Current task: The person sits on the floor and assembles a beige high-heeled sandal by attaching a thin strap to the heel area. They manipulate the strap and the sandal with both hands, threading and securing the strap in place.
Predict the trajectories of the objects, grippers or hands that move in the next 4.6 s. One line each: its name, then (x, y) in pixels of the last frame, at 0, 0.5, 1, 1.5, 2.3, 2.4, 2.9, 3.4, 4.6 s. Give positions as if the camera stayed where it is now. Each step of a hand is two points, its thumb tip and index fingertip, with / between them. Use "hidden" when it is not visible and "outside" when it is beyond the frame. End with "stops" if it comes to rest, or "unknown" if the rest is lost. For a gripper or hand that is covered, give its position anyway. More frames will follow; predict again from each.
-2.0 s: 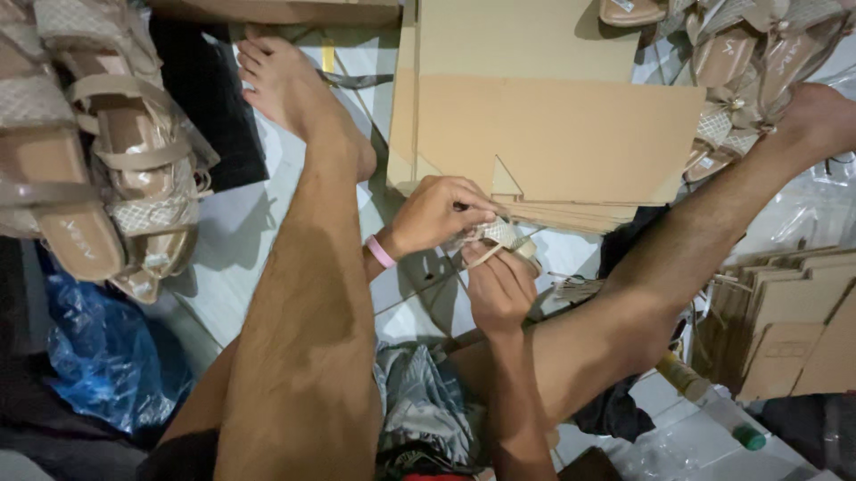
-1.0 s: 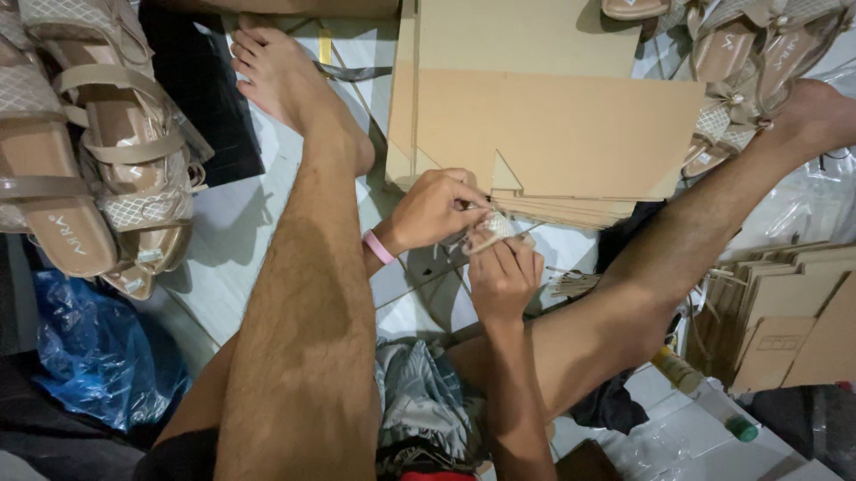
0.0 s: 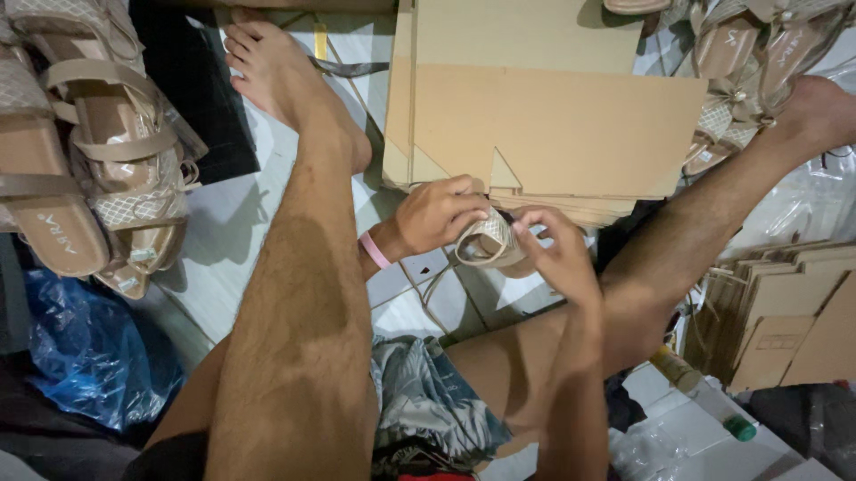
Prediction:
beige sandal with woven band: (491, 237) (488, 235) (484, 232) (476, 228) (463, 249) (455, 253) (482, 195) (480, 179) (437, 227)
thin beige strap: hidden hidden hidden hidden hidden hidden (507, 223) (500, 200) (448, 220)
left hand: (482, 218)/(485, 212) (478, 219)/(483, 212) (477, 210)/(480, 204) (479, 211)/(482, 205) (466, 259)/(477, 220) (453, 251)/(471, 222) (463, 222)/(487, 195) (490, 196)/(497, 158) (445, 191)/(438, 189)
right hand: (514, 231)/(515, 221) (516, 223)/(509, 217) (598, 235)/(604, 232) (494, 231)/(502, 223) (494, 279)/(496, 271) (485, 279)/(486, 272) (500, 236)/(508, 231) (494, 213)/(506, 204) (457, 231)/(450, 230)

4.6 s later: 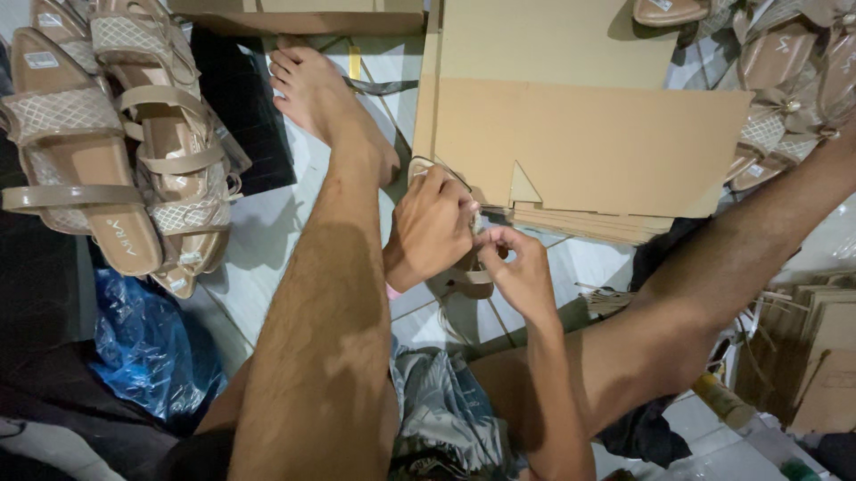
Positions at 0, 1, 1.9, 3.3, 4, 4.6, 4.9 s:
thin beige strap: (475, 234) (476, 225) (472, 249) (479, 241) (481, 255) (524, 300) (508, 296)
left hand: (471, 204)/(464, 202) (473, 207)/(465, 201) (472, 221)/(464, 216) (472, 241)/(482, 222) (466, 238)/(481, 223) (464, 233)/(481, 222) (471, 241)/(476, 202)
right hand: (484, 245)/(477, 243) (479, 236)/(487, 223) (481, 248)/(479, 256) (483, 248)/(488, 255) (491, 262)/(484, 262) (559, 320)/(552, 315) (547, 316)/(537, 319)

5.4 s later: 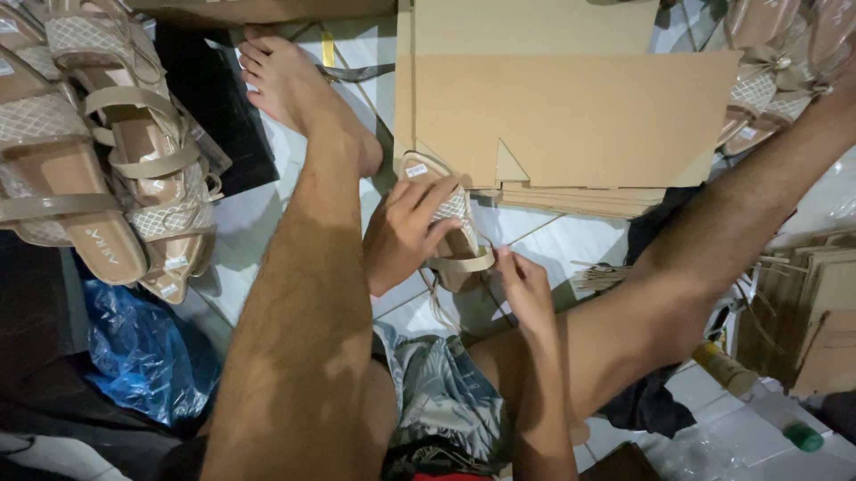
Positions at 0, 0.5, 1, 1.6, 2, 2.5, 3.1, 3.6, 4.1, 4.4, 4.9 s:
beige sandal with woven band: (449, 219) (470, 202) (468, 204) stops
thin beige strap: (490, 244) (506, 221) (545, 209) (558, 222) (500, 214) (495, 205) (490, 208) (488, 206) stops
left hand: (455, 223)/(453, 178) (470, 213)/(481, 174) (468, 213)/(473, 167) (472, 213)/(476, 171) (469, 209)/(474, 184) (467, 209)/(476, 189) (468, 208)/(482, 195) (467, 209)/(482, 193) (468, 211)/(482, 197) (468, 211)/(482, 198) (468, 208)/(476, 193)
right hand: (504, 249)/(490, 266) (538, 227)/(514, 218) (589, 214)/(588, 183) (600, 215)/(602, 194) (512, 221)/(513, 214) (510, 208)/(507, 210) (500, 207)/(497, 208) (497, 212)/(500, 206) (490, 211)/(492, 206) (488, 209)/(486, 207) (486, 208)/(482, 205)

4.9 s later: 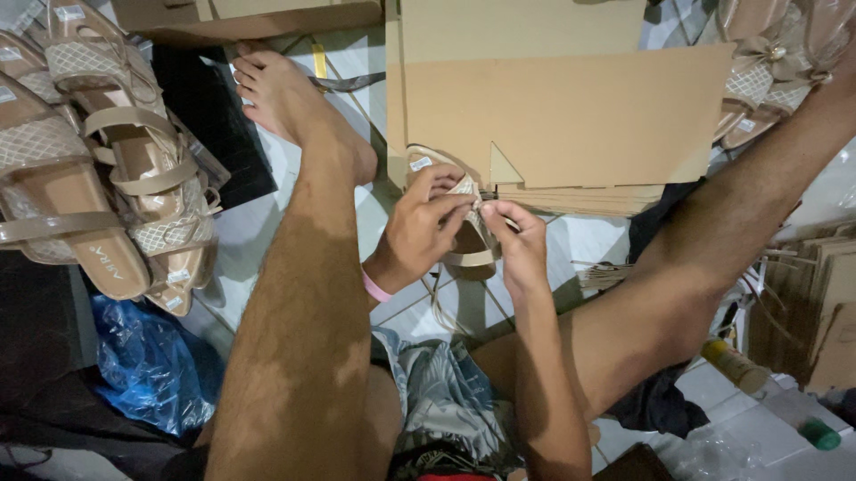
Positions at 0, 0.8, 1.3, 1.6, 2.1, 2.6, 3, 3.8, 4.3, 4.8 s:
beige sandal with woven band: (461, 211) (459, 211) (458, 214) (459, 215) (458, 212) (451, 213) (447, 211) (437, 221) (482, 190) (477, 199)
thin beige strap: (480, 208) (477, 210) (483, 210) (484, 207) (485, 213) (489, 207) (463, 201) (451, 215) (500, 185) (494, 193)
left hand: (466, 212)/(473, 196) (460, 214)/(474, 200) (457, 212)/(470, 195) (455, 211)/(469, 193) (438, 214)/(453, 192) (432, 226)/(447, 199) (424, 227)/(441, 198) (428, 241)/(430, 204) (470, 210)/(485, 178) (439, 219)/(457, 191)
right hand: (485, 210)/(482, 207) (477, 216)/(486, 207) (489, 211)/(490, 204) (505, 201)/(493, 198) (492, 223)/(505, 213) (478, 222)/(487, 209) (465, 217)/(470, 194) (451, 226)/(460, 209) (502, 192)/(509, 176) (494, 201)/(499, 182)

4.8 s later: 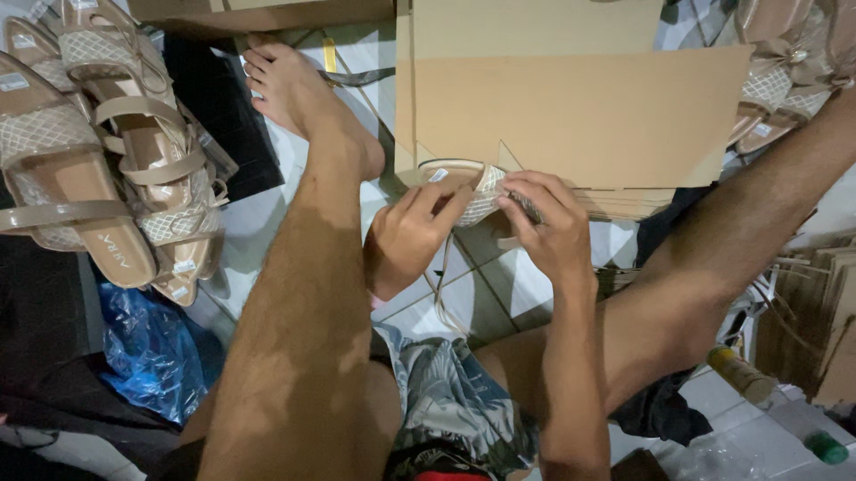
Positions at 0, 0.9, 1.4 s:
beige sandal with woven band: (484, 198) (490, 214) (481, 222)
left hand: (444, 218)/(464, 189) (450, 243)/(476, 218) (311, 46)/(296, 17)
right hand: (501, 200)/(507, 182) (525, 193)/(527, 177) (509, 204)/(511, 183)

